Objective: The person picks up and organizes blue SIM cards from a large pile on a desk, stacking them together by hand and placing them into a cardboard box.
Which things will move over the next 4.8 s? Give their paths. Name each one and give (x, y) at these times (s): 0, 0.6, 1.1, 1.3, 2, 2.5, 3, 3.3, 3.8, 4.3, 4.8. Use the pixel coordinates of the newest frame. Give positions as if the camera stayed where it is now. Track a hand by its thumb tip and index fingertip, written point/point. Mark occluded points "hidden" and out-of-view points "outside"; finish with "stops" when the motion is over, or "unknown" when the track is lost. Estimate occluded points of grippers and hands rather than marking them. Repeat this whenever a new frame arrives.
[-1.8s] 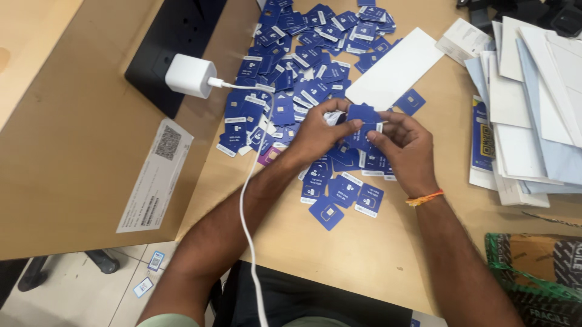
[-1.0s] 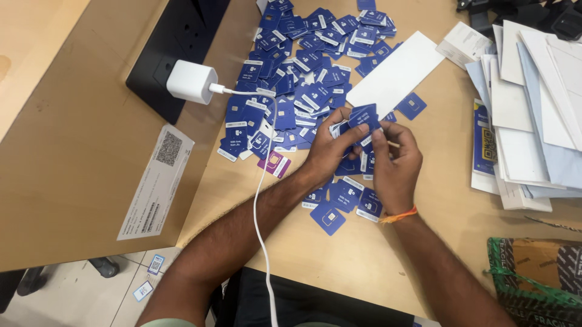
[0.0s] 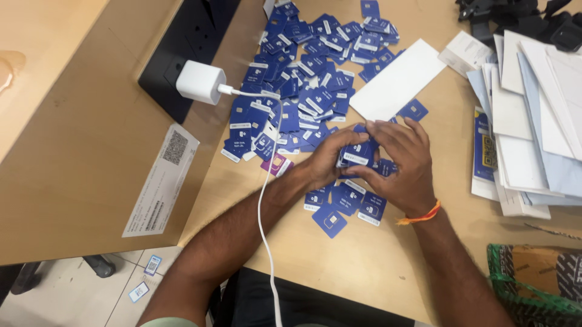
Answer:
stack of blue SIM cards: (357, 149) (355, 149) (354, 142) (351, 142) (350, 144) (352, 148) (351, 146) (344, 134) (344, 143) (352, 153) (356, 133)
left hand: (362, 135)/(375, 136) (374, 147)/(381, 126) (356, 155)/(356, 126) (354, 157)/(354, 128) (352, 157)/(342, 135) (352, 161)/(339, 137) (353, 158)/(349, 137) (349, 145)/(350, 132) (353, 155)/(349, 127) (354, 167)/(352, 139) (363, 146)/(369, 123)
right hand: (346, 173)/(368, 125) (344, 173)/(381, 108) (358, 166)/(383, 113) (358, 166)/(377, 114) (356, 163)/(362, 143) (357, 166)/(365, 145) (370, 151)/(411, 109) (372, 156)/(399, 117) (387, 151)/(396, 123) (383, 148)/(385, 129) (374, 146)/(378, 128)

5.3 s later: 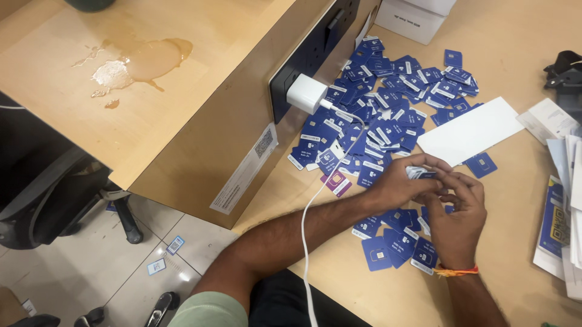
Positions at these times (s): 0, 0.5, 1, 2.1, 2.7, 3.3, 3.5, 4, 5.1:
stack of blue SIM cards: (421, 174) (427, 187) (371, 151) (374, 168) (401, 164) (401, 168) (400, 170) (397, 180) (390, 177)
left hand: (439, 183)/(447, 170) (440, 196)/(449, 169) (378, 164)/(383, 144) (376, 180)/(375, 157) (419, 167)/(418, 163) (416, 173)/(418, 162) (418, 173)/(419, 161) (412, 168)/(419, 162) (403, 152)/(414, 149)
right hand: (426, 193)/(437, 170) (399, 205)/(465, 153) (418, 196)/(430, 178) (380, 179)/(384, 161) (420, 171)/(429, 157) (415, 176)/(420, 160) (412, 175)/(415, 158) (405, 176)/(405, 158) (385, 214)/(432, 146)

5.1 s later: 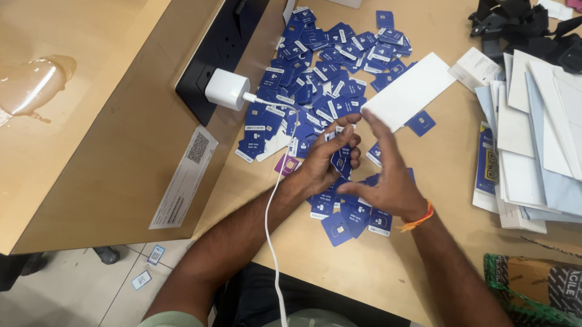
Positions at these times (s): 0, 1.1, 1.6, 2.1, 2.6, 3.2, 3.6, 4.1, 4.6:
stack of blue SIM cards: (340, 153) (350, 156) (329, 134) (292, 108) (311, 122) (335, 141) (343, 145) (334, 139) (333, 136)
left hand: (346, 127)/(359, 120) (365, 140)/(371, 131) (348, 141)/(347, 118) (311, 100)/(302, 93) (324, 109)/(324, 107) (338, 113)/(346, 114) (350, 127)/(356, 119) (340, 116)/(347, 114) (337, 118)/(345, 108)
right hand: (339, 192)/(369, 117) (341, 178)/(374, 120) (345, 162)/(373, 117) (325, 131)/(328, 97) (349, 122)/(352, 102) (343, 139)/(346, 117) (343, 141)/(355, 109) (324, 168)/(351, 99) (327, 166)/(349, 95)

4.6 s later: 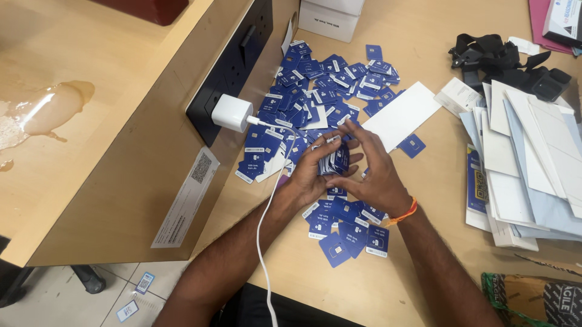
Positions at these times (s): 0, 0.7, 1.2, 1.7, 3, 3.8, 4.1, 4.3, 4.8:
stack of blue SIM cards: (333, 158) (331, 154) (330, 159) (328, 156) (343, 168) (347, 175) (350, 175) (350, 176) (368, 191)
left hand: (337, 142)/(344, 133) (337, 140)/(341, 129) (327, 134)/(337, 128) (314, 127)/(333, 121) (351, 153)/(358, 141) (359, 176)/(363, 158) (362, 176)/(369, 159) (359, 172)/(366, 151) (378, 198)/(396, 151)
right hand: (328, 186)/(348, 121) (339, 172)/(344, 143) (339, 174)/(345, 137) (349, 161)/(350, 135) (334, 197)/(359, 117) (338, 198)/(351, 122) (340, 197)/(354, 121) (341, 197)/(362, 119) (394, 208)/(395, 181)

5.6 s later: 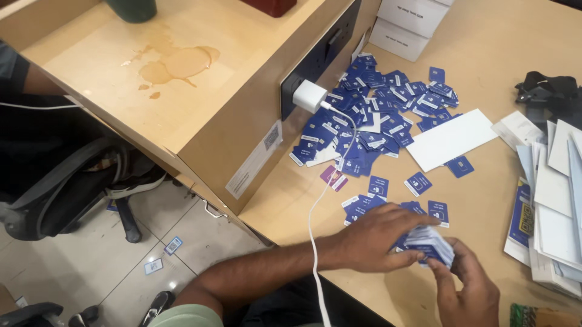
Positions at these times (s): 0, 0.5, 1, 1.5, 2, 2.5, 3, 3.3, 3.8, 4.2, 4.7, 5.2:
stack of blue SIM cards: (427, 247) (398, 270) (392, 270) (391, 268) (386, 274) (386, 272) (386, 275) (391, 277) outside outside outside outside
left hand: (417, 259)/(435, 220) (384, 281)/(401, 244) (374, 276)/(393, 241) (374, 278)/(387, 247) (372, 280)/(385, 250) (375, 275)/(386, 247) (376, 274)/(386, 248) (381, 282)/(395, 256) outside outside (482, 322)/(493, 294) outside/(512, 311)
right hand: (433, 260)/(447, 239) (403, 283)/(416, 261) (384, 283)/(415, 252) (393, 279)/(402, 256) (391, 284)/(398, 259) (388, 282)/(396, 259) (390, 286)/(397, 261) (395, 291)/(405, 266) outside outside outside outside

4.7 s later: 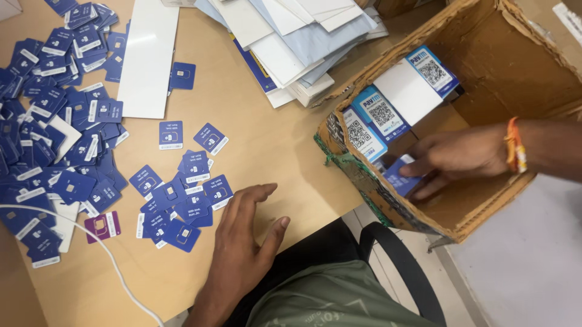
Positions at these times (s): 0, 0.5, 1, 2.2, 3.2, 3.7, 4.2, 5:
stack of blue SIM cards: (402, 175) (419, 143) (407, 167) (395, 152) (390, 148) (383, 146) hidden hidden
left hand: (284, 218)/(271, 188) (299, 202)/(294, 178) (305, 180)/(304, 162) (306, 185)/(311, 169) (306, 184)/(309, 169) (288, 200)/(289, 183) (184, 232)/(141, 204) (42, 142)/outside
right hand: (400, 169)/(407, 175) (424, 139)/(409, 135) (408, 157)/(403, 154) (409, 152)/(395, 142) (396, 140)/(400, 146) (409, 133)/(407, 129) (333, 230)/(320, 203) (75, 168)/(48, 127)

